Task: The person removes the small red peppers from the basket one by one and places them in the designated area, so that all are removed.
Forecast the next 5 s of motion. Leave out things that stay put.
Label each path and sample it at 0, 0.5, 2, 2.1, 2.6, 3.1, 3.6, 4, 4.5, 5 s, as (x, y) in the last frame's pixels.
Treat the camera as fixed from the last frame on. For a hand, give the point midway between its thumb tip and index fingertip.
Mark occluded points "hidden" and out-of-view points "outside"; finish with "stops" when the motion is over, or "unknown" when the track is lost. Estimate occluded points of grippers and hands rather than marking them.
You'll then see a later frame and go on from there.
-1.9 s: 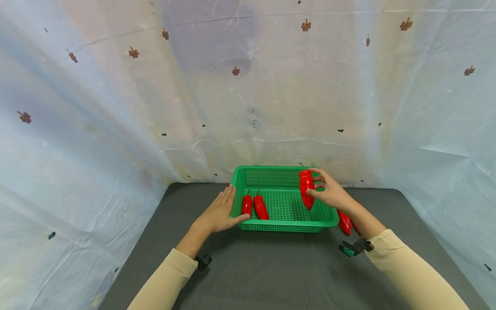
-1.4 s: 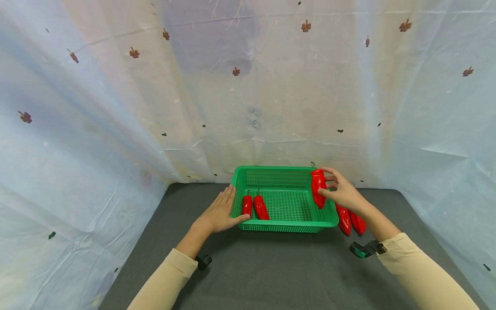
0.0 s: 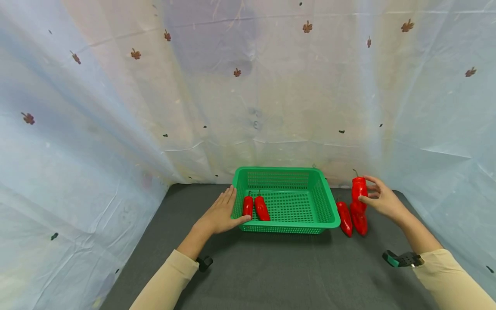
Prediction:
small red pepper: (360, 194) (370, 203) (370, 216) stops
right hand: (359, 187) (370, 196) (367, 210) (366, 210) (365, 210) (369, 203) (358, 193) (345, 188) (326, 187) (306, 188)

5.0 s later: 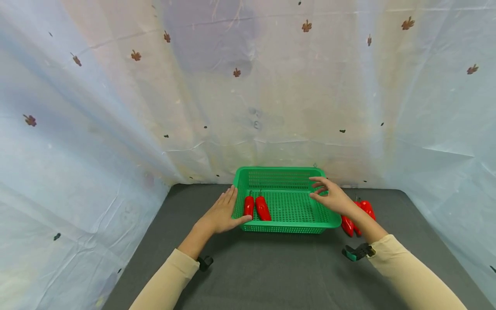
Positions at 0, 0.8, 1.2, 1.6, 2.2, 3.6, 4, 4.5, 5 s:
right hand: (307, 188) (281, 191) (273, 193) (266, 194) (260, 198) (258, 204) (258, 206) (260, 203) (260, 195)

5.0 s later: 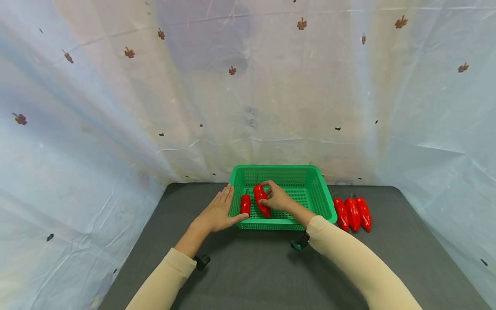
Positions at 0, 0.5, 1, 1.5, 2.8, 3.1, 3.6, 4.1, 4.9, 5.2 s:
small red pepper: (261, 201) (267, 193) (283, 187) (303, 186) (351, 193) (359, 196) (370, 201) (375, 209) (375, 214) (377, 216)
right hand: (257, 194) (264, 186) (280, 180) (300, 179) (349, 186) (358, 188) (371, 195) (377, 201) (375, 208) (376, 209)

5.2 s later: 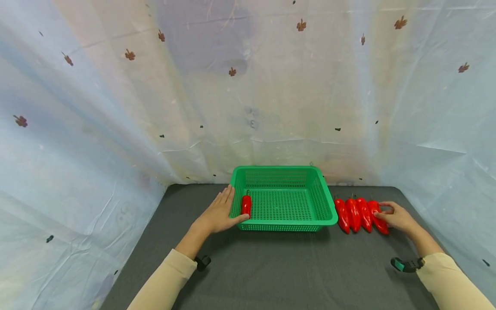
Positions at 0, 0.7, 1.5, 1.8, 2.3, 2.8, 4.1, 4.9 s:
right hand: (377, 210) (377, 208) (356, 190) (346, 185) (327, 182) (309, 183) (264, 189) (251, 192)

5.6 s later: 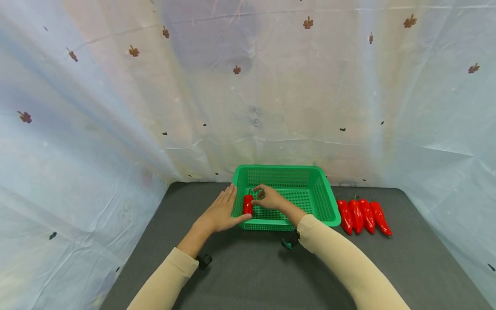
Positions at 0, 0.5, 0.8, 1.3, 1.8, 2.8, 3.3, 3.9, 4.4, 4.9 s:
small red pepper: (248, 205) (248, 205) (248, 204) (248, 205) (251, 204) (259, 199) (265, 191) (280, 184) (301, 180) (324, 180)
right hand: (249, 197) (247, 201) (246, 202) (246, 204) (248, 203) (256, 193) (262, 184) (278, 176) (299, 171) (325, 171)

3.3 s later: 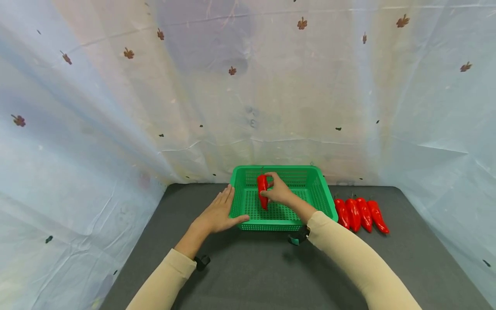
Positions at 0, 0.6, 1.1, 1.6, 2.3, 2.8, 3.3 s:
small red pepper: (263, 191) (277, 184) (297, 180) (321, 179) (348, 181) (365, 187) (378, 197)
right hand: (260, 184) (275, 176) (296, 171) (321, 170) (350, 172) (367, 180) (379, 190)

